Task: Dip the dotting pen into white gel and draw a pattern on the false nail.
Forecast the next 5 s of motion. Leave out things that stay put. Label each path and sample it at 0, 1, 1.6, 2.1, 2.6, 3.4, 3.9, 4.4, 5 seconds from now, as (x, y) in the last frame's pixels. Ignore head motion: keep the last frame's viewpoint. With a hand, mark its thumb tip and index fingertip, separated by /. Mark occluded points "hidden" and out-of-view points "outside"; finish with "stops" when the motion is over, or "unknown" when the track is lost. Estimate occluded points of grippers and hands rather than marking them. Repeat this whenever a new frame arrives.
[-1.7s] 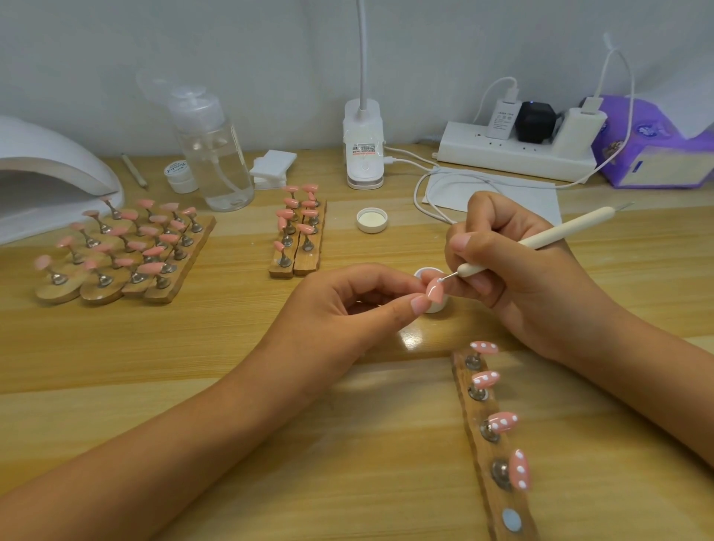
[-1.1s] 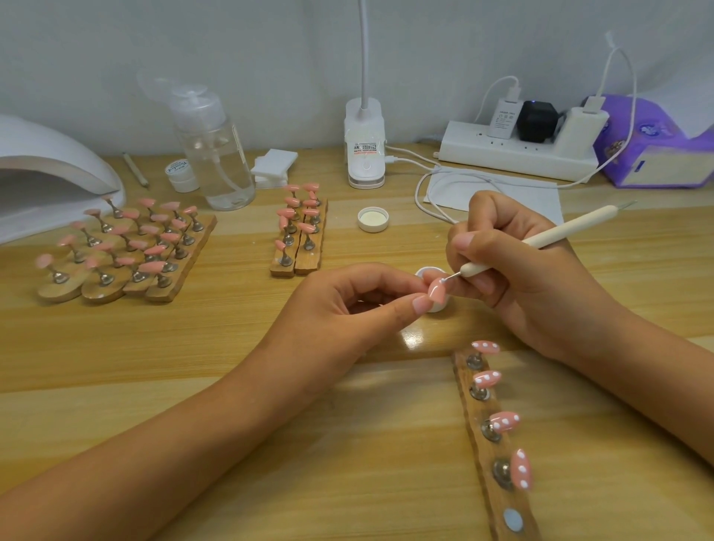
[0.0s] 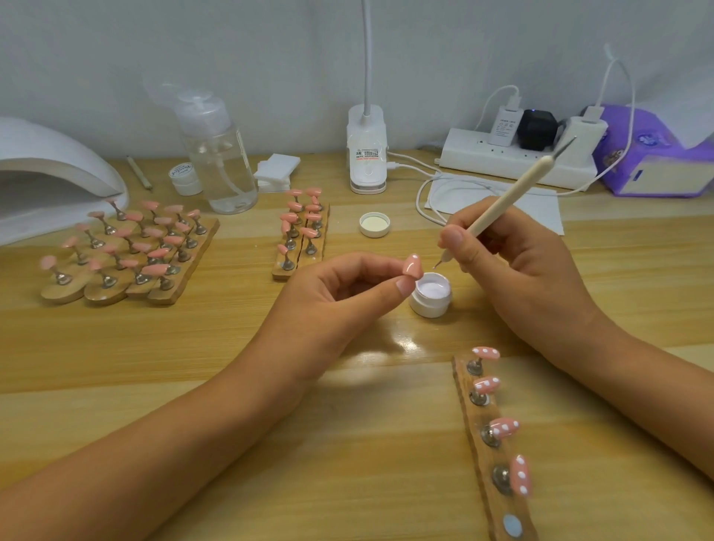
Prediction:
cream dotting pen: (504, 202) (536, 192) (561, 233) (550, 240) (539, 249) (537, 251) (537, 251) (536, 252) (546, 244)
pink polka-dot false nail on a metal stand: (413, 267) (410, 264) (424, 277) (429, 285) (432, 290) stops
left hand: (416, 284)/(424, 276) (413, 284)/(423, 267) (425, 297)/(432, 283) (429, 302)/(429, 298) stops
right hand: (444, 230)/(441, 240) (483, 196)/(491, 201) (467, 217)/(492, 218) (450, 234)/(501, 253) (440, 248)/(484, 261) (439, 252)/(481, 261) (444, 250)/(481, 261) (441, 252)/(482, 261) (463, 228)/(482, 256)

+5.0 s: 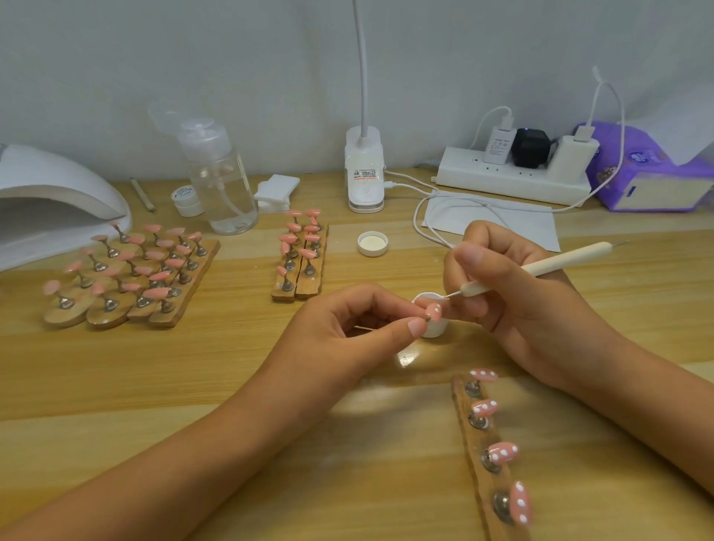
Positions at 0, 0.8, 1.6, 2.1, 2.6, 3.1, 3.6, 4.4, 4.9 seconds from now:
cream dotting pen: (537, 269) (481, 242) (541, 240) (538, 274) (533, 279) (531, 280) (531, 281) (533, 278) (532, 267)
pink polka-dot false nail on a metal stand: (433, 312) (399, 279) (411, 292) (421, 302) (422, 305) (421, 305) (421, 304) (422, 306) (426, 313)
left hand: (426, 328)/(428, 324) (402, 296)/(416, 282) (417, 310)/(425, 298) (420, 321)/(422, 314) (420, 326)/(421, 321) (418, 326)/(421, 321) (419, 325)/(421, 319) (419, 324)/(421, 321) (423, 328)/(425, 323)
right hand: (455, 255)/(476, 279) (433, 260)/(432, 284) (462, 246)/(484, 247) (442, 270)/(485, 281) (450, 273)/(482, 285) (448, 274)/(480, 286) (448, 277)/(483, 286) (456, 274)/(490, 286) (446, 255)/(484, 277)

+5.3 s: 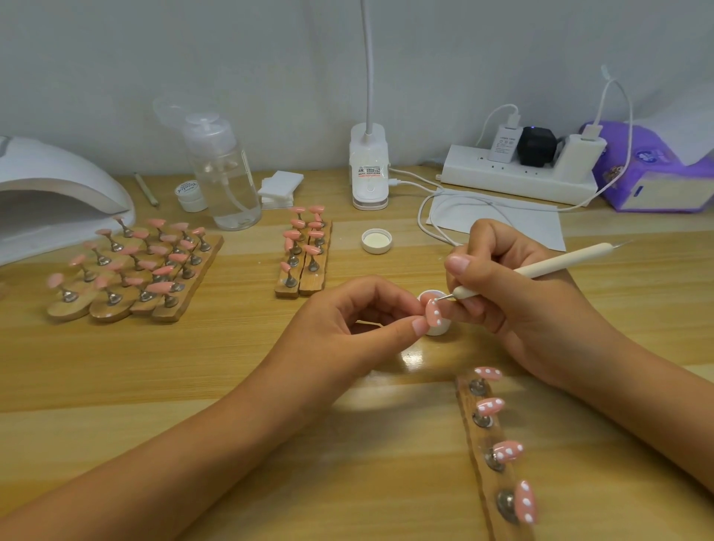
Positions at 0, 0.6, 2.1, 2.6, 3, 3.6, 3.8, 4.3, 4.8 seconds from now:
right hand: (446, 262)/(480, 281) (445, 265)/(479, 281) (449, 274)/(488, 283) (444, 278)/(487, 285) (443, 279)/(489, 285) (451, 281)/(496, 289) (456, 275)/(493, 288) (453, 276)/(488, 291) (460, 266)/(490, 283)

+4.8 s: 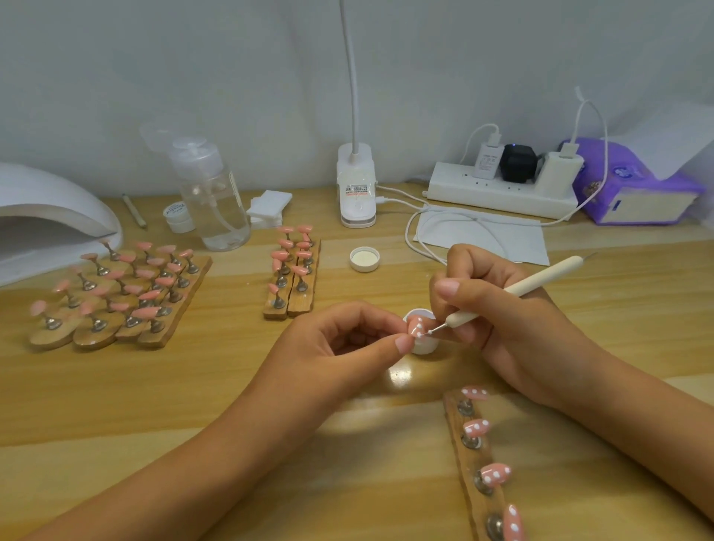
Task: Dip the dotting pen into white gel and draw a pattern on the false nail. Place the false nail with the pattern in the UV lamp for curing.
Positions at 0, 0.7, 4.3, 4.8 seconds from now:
cream dotting pen: (515, 291) (565, 265) hidden (481, 338)
pink polka-dot false nail on a metal stand: (417, 327) (465, 414) hidden hidden
left hand: (419, 348)/(412, 341) (477, 435)/(467, 424) unknown
right hand: (443, 288)/(472, 304) (498, 214)/(488, 252) unknown

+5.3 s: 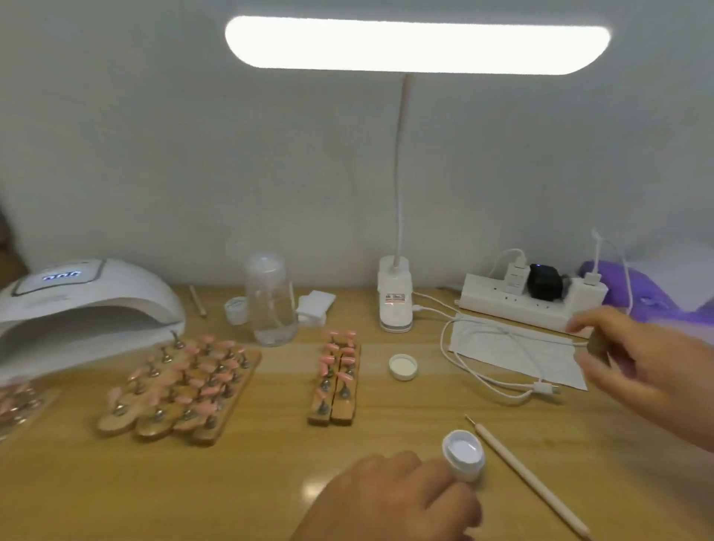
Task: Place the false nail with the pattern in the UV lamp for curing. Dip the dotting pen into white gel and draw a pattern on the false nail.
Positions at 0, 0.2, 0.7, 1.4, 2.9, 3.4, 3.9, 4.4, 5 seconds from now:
cream dotting pen: (531, 480) (531, 480) (555, 450) (600, 408) (567, 387) (544, 371) (554, 373) (518, 382) (514, 384)
wooden holder strip with plain pink nails: (346, 384) (348, 382) (370, 432) (402, 512) outside outside outside outside outside
plain pink false nail on a metal stand: (349, 336) (349, 336) (354, 375) (365, 436) (474, 503) (465, 510) (470, 517) (470, 497) (439, 420)

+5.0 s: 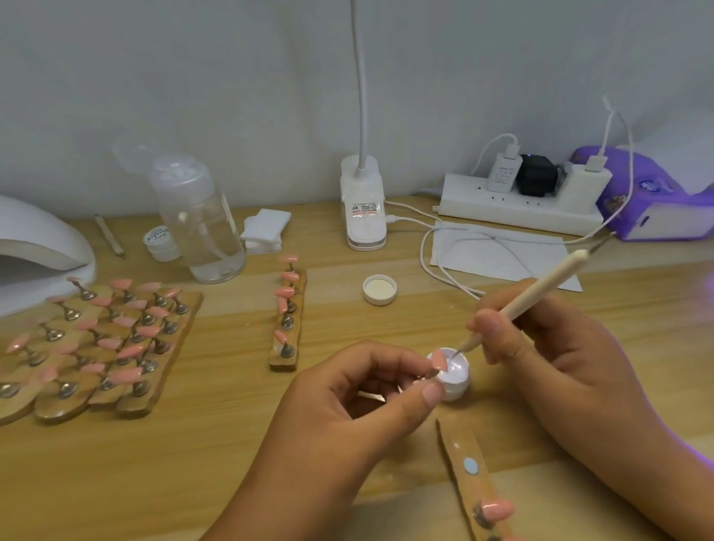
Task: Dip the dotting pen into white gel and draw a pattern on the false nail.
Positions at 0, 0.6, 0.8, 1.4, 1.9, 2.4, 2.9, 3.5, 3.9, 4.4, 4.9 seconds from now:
cream dotting pen: (527, 299) (537, 286) (633, 334) (604, 363) (598, 368) (595, 370) (597, 371) (595, 371) (614, 366) (540, 289) (507, 305)
plain pink false nail on a metal stand: (438, 360) (433, 366) (446, 382) (458, 401) (459, 402) (458, 402) (458, 401) (458, 401) (459, 400) (446, 385) (435, 377)
left hand: (450, 412)/(444, 374) (448, 417)/(450, 386) (474, 420)/(461, 397) (479, 427)/(453, 413) (476, 432)/(452, 416) (474, 427)/(450, 414) (475, 426)/(450, 414) (474, 427)/(449, 415) (474, 424)/(452, 412) (459, 416)/(447, 397) (446, 409)/(442, 385)
right hand: (481, 319)/(469, 328) (514, 295)/(491, 303) (532, 311)/(552, 309) (495, 335)/(540, 371) (479, 348)/(530, 378) (476, 350)/(525, 376) (490, 355)/(524, 377) (482, 362)/(525, 381) (511, 339)/(533, 366) (487, 323)/(464, 325) (452, 339)/(449, 345)

